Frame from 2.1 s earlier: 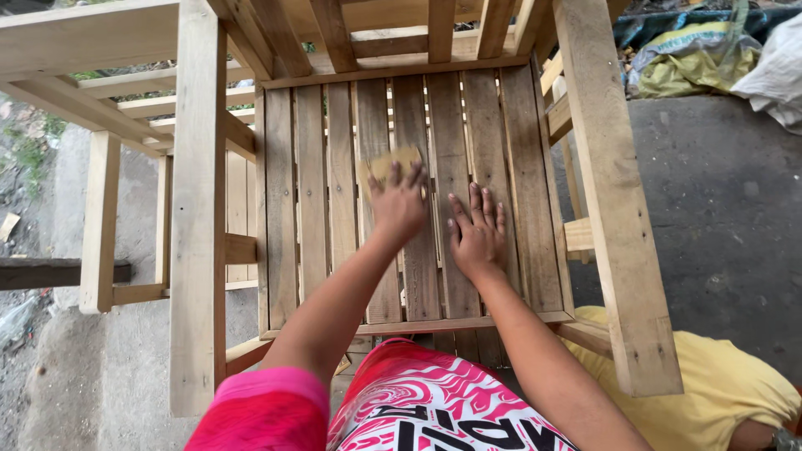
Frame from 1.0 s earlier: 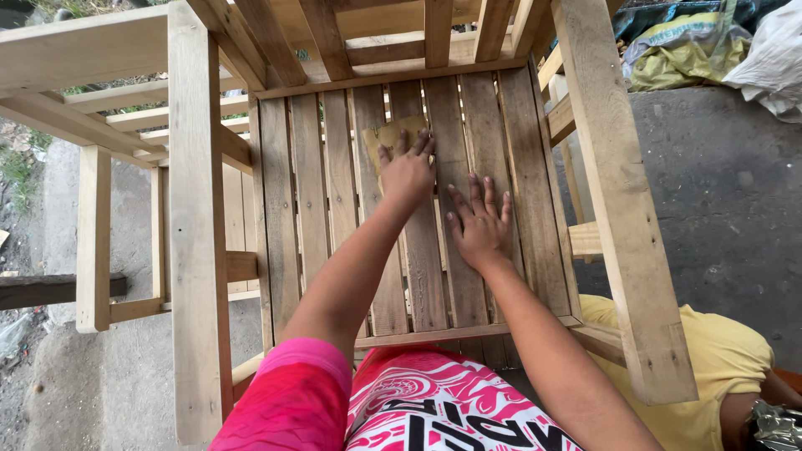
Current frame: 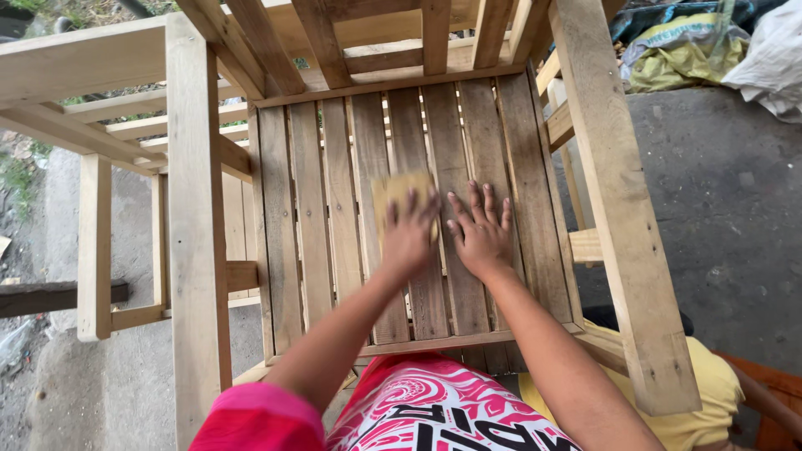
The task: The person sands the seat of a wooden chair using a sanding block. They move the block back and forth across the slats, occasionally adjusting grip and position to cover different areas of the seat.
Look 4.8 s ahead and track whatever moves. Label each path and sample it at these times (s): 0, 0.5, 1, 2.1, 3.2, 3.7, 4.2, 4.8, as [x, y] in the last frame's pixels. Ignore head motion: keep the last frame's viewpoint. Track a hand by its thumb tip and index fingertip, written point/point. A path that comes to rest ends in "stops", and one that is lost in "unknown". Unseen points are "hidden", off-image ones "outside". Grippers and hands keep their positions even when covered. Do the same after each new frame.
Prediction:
yellow-tan sandpaper sheet: [405, 200] [392, 190] [391, 190] [458, 271] [472, 285] [471, 285] [474, 280] [464, 250]
left hand: [437, 235]/[441, 194] [426, 222]/[423, 187] [428, 211]/[419, 176] [395, 236]/[379, 207] [410, 215]/[404, 190] [408, 213]/[403, 189] [407, 217]/[404, 194] [404, 233]/[399, 207]
right hand: [451, 222]/[452, 193] [450, 220]/[452, 192] [447, 214]/[449, 185] [447, 305]/[436, 261] [422, 299]/[428, 259] [423, 311]/[432, 268] [441, 303]/[434, 271] [430, 265]/[424, 236]

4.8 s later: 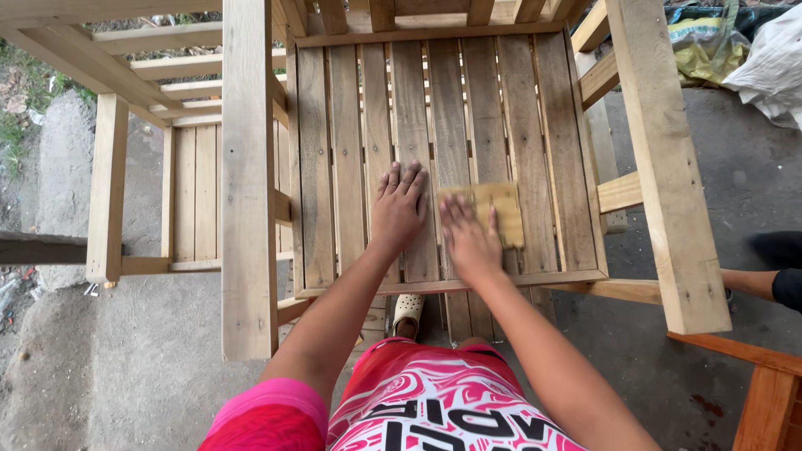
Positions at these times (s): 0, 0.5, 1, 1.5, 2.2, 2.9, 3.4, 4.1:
yellow-tan sandpaper sheet: [481, 217] [473, 219] [465, 209] [456, 215] [476, 248] [480, 239] [488, 254] [488, 228]
left hand: [423, 197]/[420, 171] [420, 191]/[417, 166] [414, 210]/[411, 185] [406, 223]/[401, 193] [416, 219]/[410, 189] [428, 219]/[421, 188] stops
right hand: [446, 231]/[442, 202] [438, 239]/[434, 213] [431, 234]/[425, 208] [425, 242]/[414, 217] [443, 267]/[435, 240] [442, 248]/[438, 220] [454, 264]/[450, 236] [453, 243]/[450, 216]

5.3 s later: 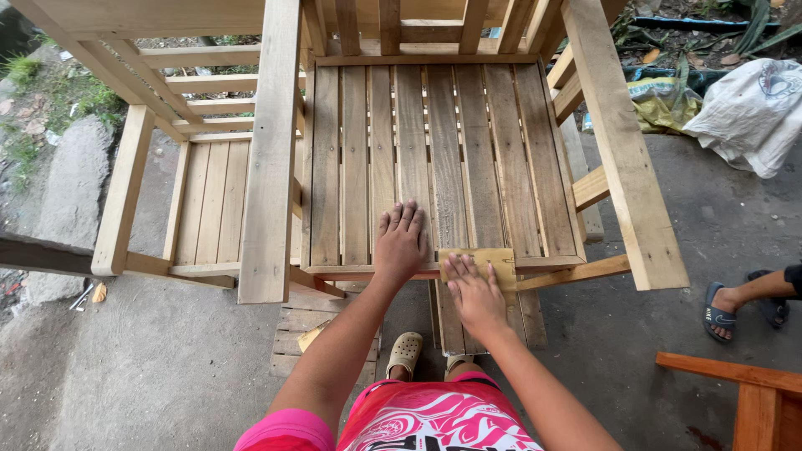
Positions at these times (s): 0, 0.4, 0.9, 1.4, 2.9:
yellow-tan sandpaper sheet: [477, 277] [476, 263] [479, 266] [489, 266] [480, 257]
right hand: [450, 280]/[445, 257] [445, 268]/[444, 243] [448, 273]/[446, 248] [454, 271]/[453, 245] [444, 260]/[445, 236]

